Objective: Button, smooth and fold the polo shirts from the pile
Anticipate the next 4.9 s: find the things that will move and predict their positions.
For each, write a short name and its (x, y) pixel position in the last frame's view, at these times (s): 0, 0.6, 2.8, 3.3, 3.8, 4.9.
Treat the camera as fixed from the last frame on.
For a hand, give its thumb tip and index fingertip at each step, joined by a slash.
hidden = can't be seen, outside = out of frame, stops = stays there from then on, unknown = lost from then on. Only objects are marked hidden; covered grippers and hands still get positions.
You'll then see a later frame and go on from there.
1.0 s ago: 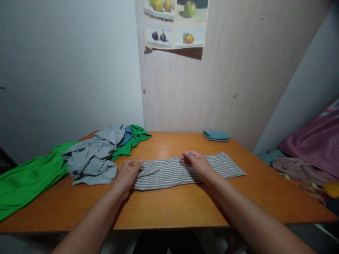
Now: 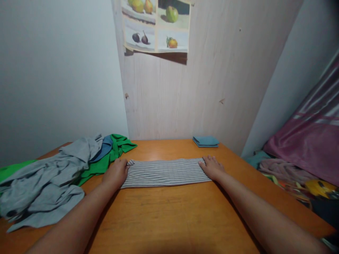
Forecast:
grey and white striped polo shirt: (165, 173) (165, 174) (169, 197) (171, 204) (172, 204) (165, 203)
right hand: (200, 163)/(204, 158) (196, 162)/(195, 162) (244, 210)/(244, 208) (254, 207)/(252, 209) (235, 192)/(239, 199) (186, 165)/(186, 164)

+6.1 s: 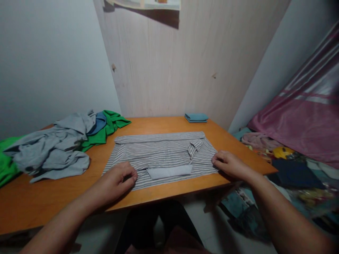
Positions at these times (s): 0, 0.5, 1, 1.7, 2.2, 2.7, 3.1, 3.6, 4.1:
left hand: (137, 178)/(134, 183) (151, 184)/(151, 187) (154, 181)/(151, 187) (154, 181)/(151, 187) (150, 169)/(147, 175) (148, 169)/(149, 165) (148, 167)/(148, 166) (130, 146)/(129, 149) (160, 147)/(159, 151)
right hand: (213, 162)/(215, 165) (201, 174)/(200, 174) (193, 174)/(195, 177) (199, 173)/(199, 174) (210, 160)/(209, 162) (197, 148)/(190, 141) (215, 149)/(211, 149) (207, 137)/(207, 142) (174, 147)/(169, 148)

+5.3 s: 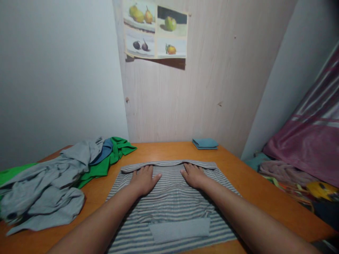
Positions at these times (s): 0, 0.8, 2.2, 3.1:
left hand: (162, 175)/(155, 170) (133, 182)/(125, 184) (124, 174)/(126, 171) (144, 165)/(146, 164)
right hand: (180, 171)/(182, 166) (212, 171)/(214, 169) (216, 168)/(213, 164) (202, 159)/(201, 157)

